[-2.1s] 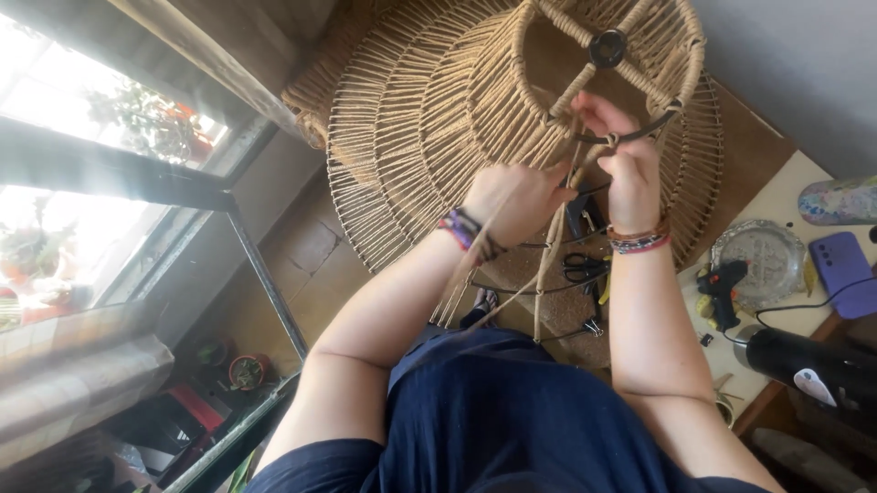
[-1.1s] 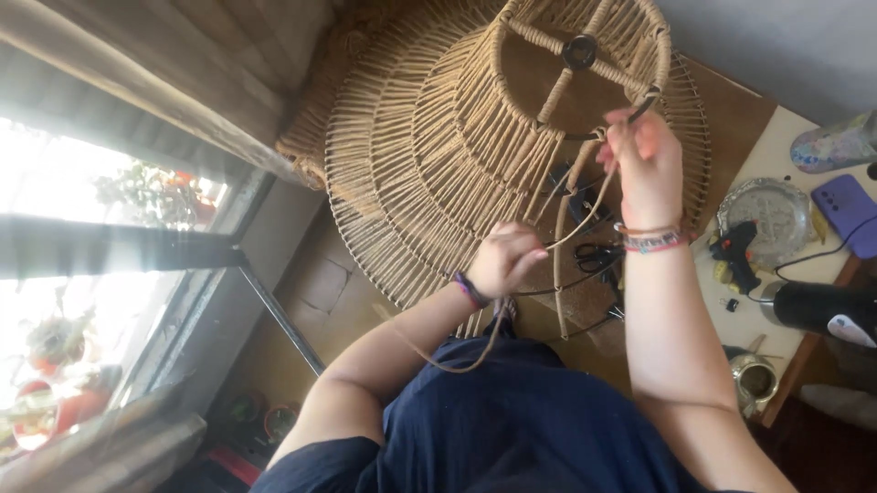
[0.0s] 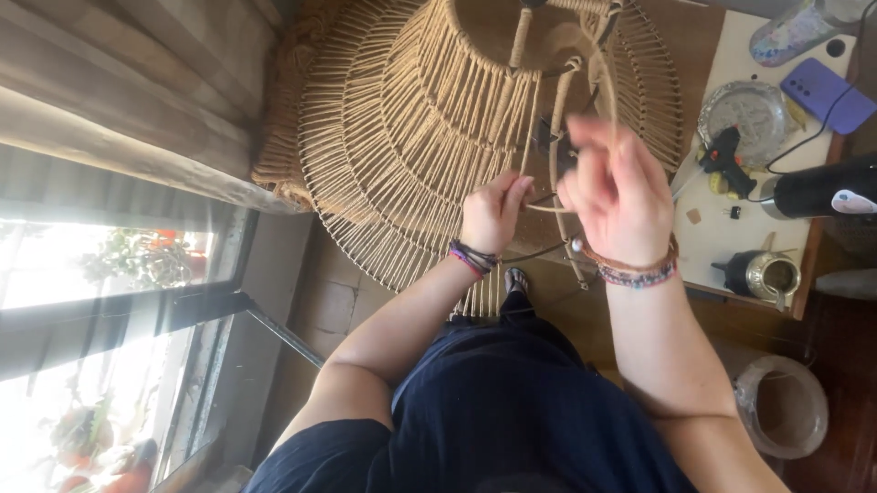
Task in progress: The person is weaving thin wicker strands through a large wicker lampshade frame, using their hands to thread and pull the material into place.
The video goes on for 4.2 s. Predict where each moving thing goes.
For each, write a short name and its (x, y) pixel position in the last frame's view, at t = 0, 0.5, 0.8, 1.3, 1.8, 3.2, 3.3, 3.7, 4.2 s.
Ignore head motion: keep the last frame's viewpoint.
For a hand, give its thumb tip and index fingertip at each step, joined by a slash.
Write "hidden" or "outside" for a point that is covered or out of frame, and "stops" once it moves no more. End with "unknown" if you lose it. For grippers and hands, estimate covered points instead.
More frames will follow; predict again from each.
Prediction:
thin tan wicker strand: (545, 208) (549, 268) (536, 280) (516, 170) (545, 286) (567, 252) (583, 264) (565, 262) (512, 191)
left hand: (528, 179)/(532, 194) (521, 173)/(536, 196) (514, 186)/(529, 191) (530, 198)/(520, 174) (540, 196)/(540, 165) (526, 213)/(545, 226) (520, 216)/(535, 227) (516, 209)/(535, 216) (508, 196)/(515, 192)
right hand: (608, 162)/(564, 140) (567, 177)/(552, 166) (510, 153)/(527, 137) (503, 152)/(526, 130) (547, 129)/(569, 132) (542, 123)/(544, 121) (542, 124)/(546, 116) (565, 156)/(573, 124) (511, 186)/(521, 196)

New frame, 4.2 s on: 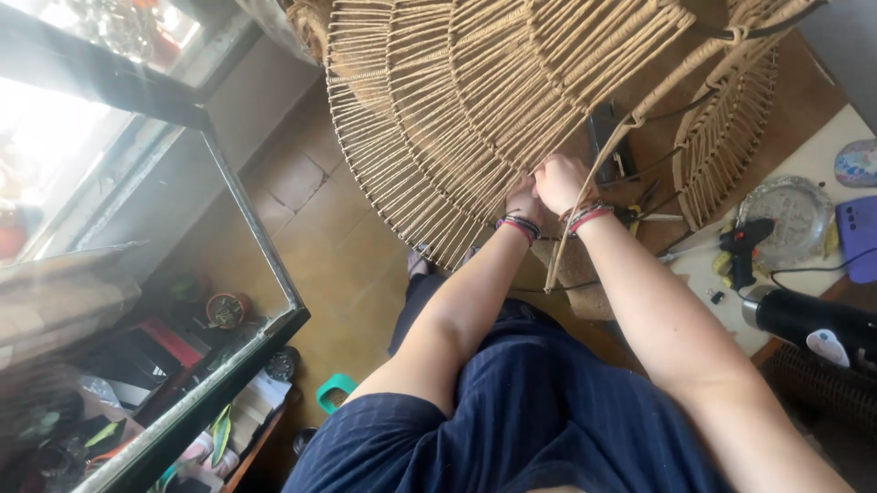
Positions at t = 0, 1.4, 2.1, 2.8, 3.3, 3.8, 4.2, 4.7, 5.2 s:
thin tan wicker strand: (537, 175) (587, 388) (523, 341) (529, 312) (486, 401) (443, 363) (504, 266) (465, 365) (503, 263)
left hand: (530, 178)/(539, 178) (513, 242)/(516, 243) (516, 250)/(508, 253) (490, 236)/(503, 239) (455, 291)/(464, 289) (455, 290)/(459, 301) (490, 274)/(501, 264) (476, 299)/(483, 305) (480, 238)/(506, 240)
right hand: (541, 171)/(544, 185) (615, 283)/(604, 268) (514, 230)/(515, 233) (519, 286)/(499, 288) (487, 240)/(498, 223) (470, 309)/(471, 305) (480, 313)/(478, 313) (500, 380)/(492, 377) (515, 275)/(511, 284)

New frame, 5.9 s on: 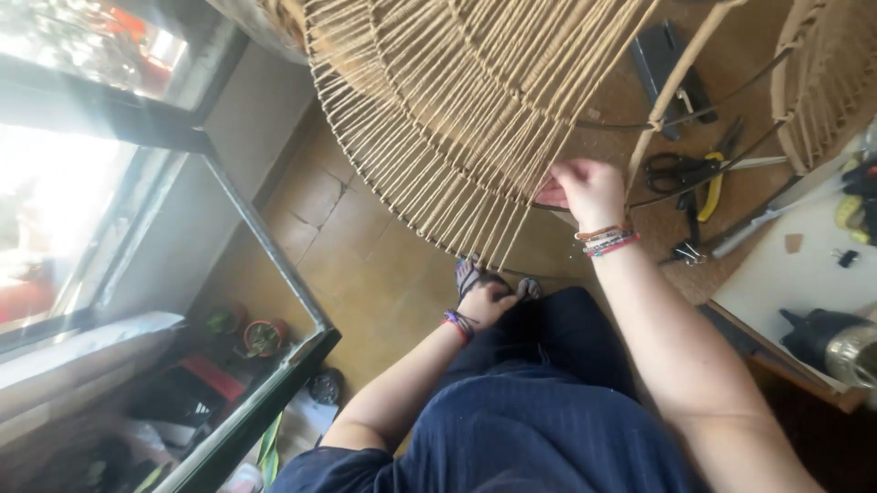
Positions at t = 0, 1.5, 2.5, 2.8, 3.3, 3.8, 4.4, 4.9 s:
thin tan wicker strand: (528, 208) (542, 172) (590, 70) (579, 96) (562, 143) (577, 161) (607, 165) (606, 170)
black binder clip: (687, 253) (687, 253) (687, 253) (687, 253) (687, 253) (687, 253) (700, 234) (687, 110)
left hand: (517, 293)/(506, 285) (575, 197)/(576, 202) (598, 59)/(597, 63) (580, 117)/(583, 103) (527, 114)/(569, 137) (590, 138)/(585, 149) (617, 133)/(618, 143) (623, 145)/(619, 148)
right hand: (559, 169)/(553, 175) (549, 158)/(547, 161) (591, 93)/(595, 68) (578, 95)/(581, 92) (570, 106)/(571, 106) (678, 121)/(665, 112) (704, 229)/(714, 240) (695, 122)/(704, 121)

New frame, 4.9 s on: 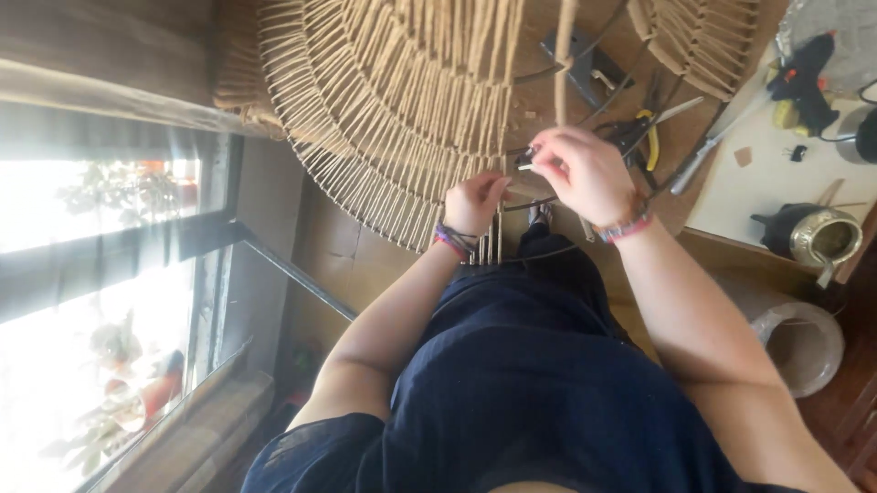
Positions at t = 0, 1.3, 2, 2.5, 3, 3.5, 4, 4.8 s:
thin tan wicker strand: (500, 205) (502, 227) (495, 218) (488, 229) (486, 234) (489, 236) (492, 238) (509, 212)
black binder clip: (526, 162) (510, 145) stops
yellow and black pliers: (644, 131) (641, 120) (601, 204) (540, 192) (541, 191) (541, 194) (545, 200) (554, 206)
left hand: (506, 183)/(506, 183) (500, 196)/(506, 202) (500, 204)/(503, 205) (498, 204)/(499, 204) (500, 206)/(501, 206) (504, 209)/(502, 208) (510, 215)/(506, 209) (518, 219)/(518, 213)
right hand: (539, 165)/(544, 165) (618, 152)/(655, 128) (615, 227)/(608, 207) (569, 201)/(550, 185) (572, 192)/(552, 183) (570, 200)/(553, 190) (575, 207)/(551, 192) (586, 214)/(559, 197)

